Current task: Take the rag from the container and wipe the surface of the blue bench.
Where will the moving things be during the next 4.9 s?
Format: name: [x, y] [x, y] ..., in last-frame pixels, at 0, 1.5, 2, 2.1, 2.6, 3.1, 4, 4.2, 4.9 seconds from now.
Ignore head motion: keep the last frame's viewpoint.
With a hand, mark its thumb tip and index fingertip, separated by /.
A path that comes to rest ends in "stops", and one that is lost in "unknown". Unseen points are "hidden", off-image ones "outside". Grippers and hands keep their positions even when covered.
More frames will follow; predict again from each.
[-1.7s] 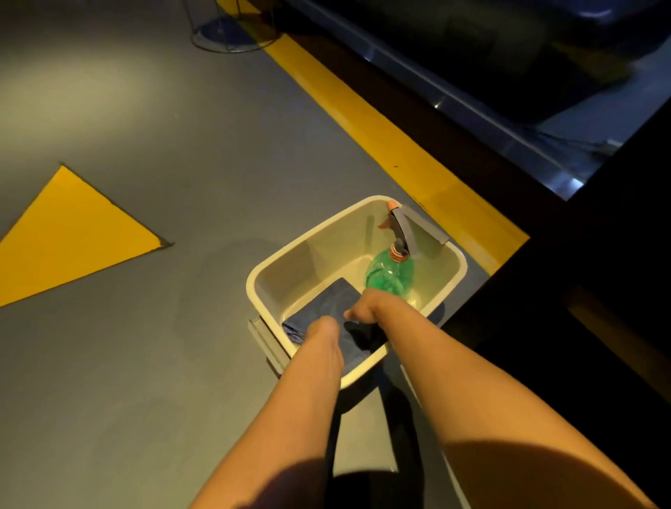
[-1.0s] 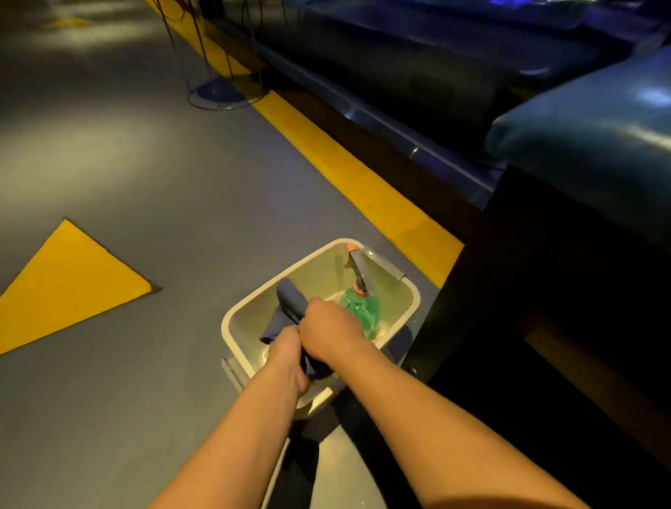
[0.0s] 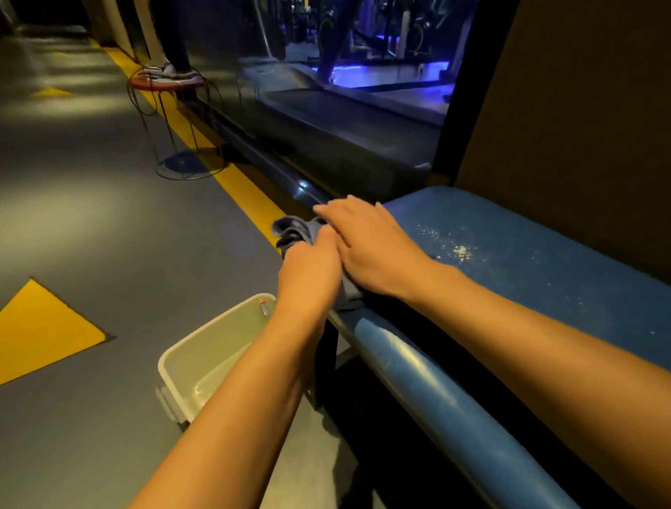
blue-gray rag: [312, 241] [450, 226] [364, 263] [367, 267] [457, 221] [524, 237] [382, 297] [392, 315] [493, 275]
left hand: [320, 231]/[319, 246] [357, 291]/[314, 273] [349, 296]/[337, 275] [360, 303]/[356, 281] [386, 318]/[333, 297] [388, 324]/[332, 295] [323, 347]/[311, 331] [311, 347]/[295, 331] [490, 409]/[468, 351]
right hand: [323, 228]/[315, 197] [429, 216]/[425, 210] [334, 288]/[326, 250] [347, 300]/[329, 264] [458, 227]/[442, 214] [514, 235]/[512, 225] [356, 319]/[330, 288] [374, 350]/[347, 332] [504, 283]/[466, 260]

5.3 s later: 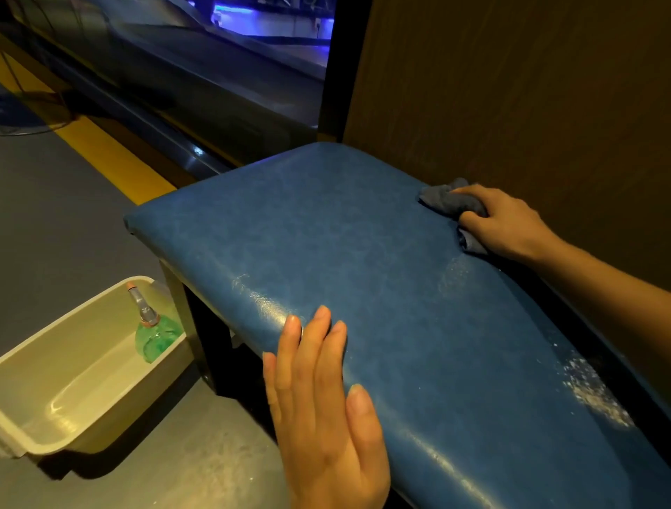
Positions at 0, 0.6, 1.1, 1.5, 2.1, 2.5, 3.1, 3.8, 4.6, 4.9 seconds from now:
blue-gray rag: [457, 210] [381, 286] [412, 363] [447, 290] [525, 241] [569, 290] [511, 375] [483, 453] [552, 307] [598, 275]
left hand: [354, 377]/[345, 317] [360, 378]/[329, 307] [393, 396]/[328, 304] [368, 368]/[367, 324] [366, 378]/[367, 330] [366, 375]/[368, 331] [364, 376]/[356, 332] [366, 379]/[361, 334] [570, 454]/[494, 399] [569, 454]/[492, 398]
right hand: [458, 215]/[445, 195] [398, 311]/[343, 255] [445, 437]/[365, 379] [462, 304]/[408, 270] [535, 245]/[507, 223] [578, 300]/[539, 274] [526, 398]/[470, 349] outside/[416, 481] [551, 319]/[521, 282] [587, 278]/[575, 257]

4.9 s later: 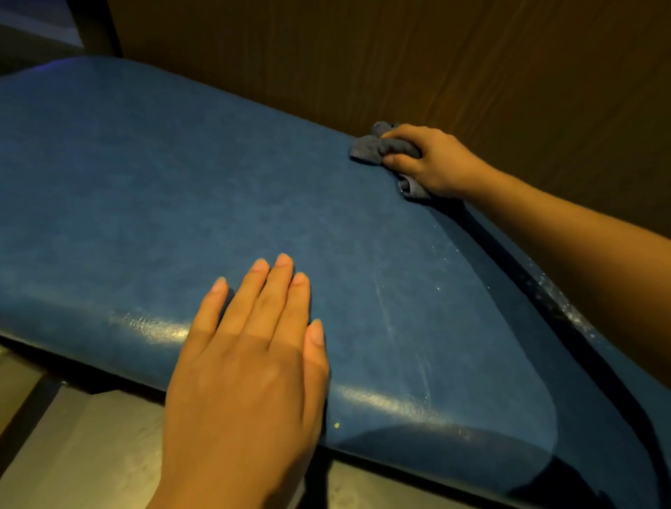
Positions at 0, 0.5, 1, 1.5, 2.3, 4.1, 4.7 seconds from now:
blue-gray rag: [391, 155] [387, 221] [410, 337] [508, 351] [463, 185] [651, 418] [520, 226]
left hand: [313, 305]/[291, 287] [316, 311]/[296, 286] [297, 318]/[283, 277] [455, 330]/[415, 272] [457, 338]/[377, 304] [430, 340]/[414, 268] [494, 344]/[456, 305]
right hand: [382, 159]/[375, 144] [382, 229]/[363, 199] [369, 399]/[356, 352] [496, 370]/[458, 330] [451, 183]/[451, 169] [624, 438]/[588, 400] [503, 218]/[494, 204]

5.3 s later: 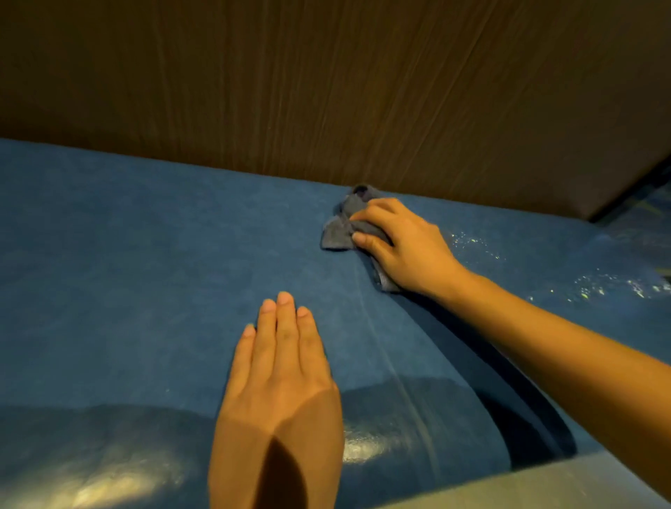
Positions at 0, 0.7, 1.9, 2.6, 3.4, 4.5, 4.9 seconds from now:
blue-gray rag: [364, 231] [393, 340] [447, 354] [414, 263] [502, 214] [543, 311] [571, 323]
left hand: [299, 363]/[286, 323] [278, 372]/[270, 306] [285, 343]/[302, 341] [374, 363]/[335, 329] [362, 369]/[355, 327] [353, 344]/[352, 302] [355, 345]/[354, 307]
right hand: [352, 233]/[349, 223] [374, 359]/[372, 331] [430, 398]/[409, 366] [396, 272]/[377, 245] [487, 224]/[486, 207] [536, 322]/[512, 309] [548, 319]/[538, 312]

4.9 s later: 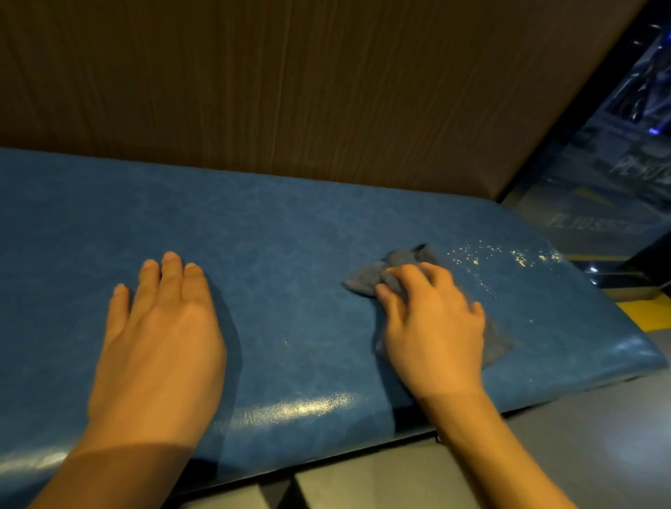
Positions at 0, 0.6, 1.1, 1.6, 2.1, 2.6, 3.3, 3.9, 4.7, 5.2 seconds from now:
blue-gray rag: [411, 289] [343, 345] [494, 319] [510, 313] [598, 306] [484, 307] [446, 223] [517, 225] [523, 243] [524, 232]
left hand: [163, 332]/[175, 290] [165, 320]/[174, 308] [404, 346]/[353, 318] [393, 339]/[341, 320] [515, 337]/[439, 262] [447, 342]/[402, 320] [441, 339]/[397, 332] [445, 329]/[403, 311] [444, 326]/[403, 303] [447, 335]/[411, 309]
right hand: [382, 285]/[385, 282] [305, 375]/[302, 348] [475, 324]/[471, 318] [487, 311]/[479, 304] [584, 297]/[584, 300] [474, 317]/[439, 291] [435, 234]/[430, 214] [520, 220]/[504, 212] [528, 234]/[521, 227] [498, 212]/[502, 215]

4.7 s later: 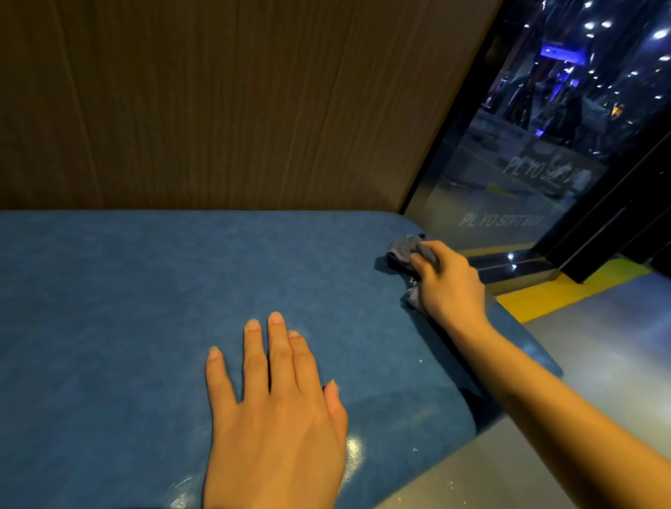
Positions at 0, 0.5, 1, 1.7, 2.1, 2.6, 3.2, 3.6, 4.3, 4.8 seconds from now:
blue-gray rag: [414, 262] [418, 248] [338, 214] [467, 291] [469, 339] [387, 302] [304, 215] [339, 297] [324, 391] [488, 323]
left hand: [314, 391]/[275, 360] [319, 403]/[285, 365] [312, 397]/[281, 362] [305, 401]/[277, 371] [306, 404]/[271, 383] [283, 358]/[272, 294] [263, 381]/[208, 367] [233, 371]/[198, 286] [222, 395]/[205, 320] [211, 404]/[196, 326]
right hand: [416, 252]/[411, 244] [390, 229]/[397, 230] [318, 204]/[318, 204] [454, 293]/[450, 281] [455, 332]/[453, 324] [359, 288]/[361, 271] [280, 205]/[279, 207] [331, 302]/[322, 284] [273, 424]/[272, 400] [470, 319]/[472, 309]

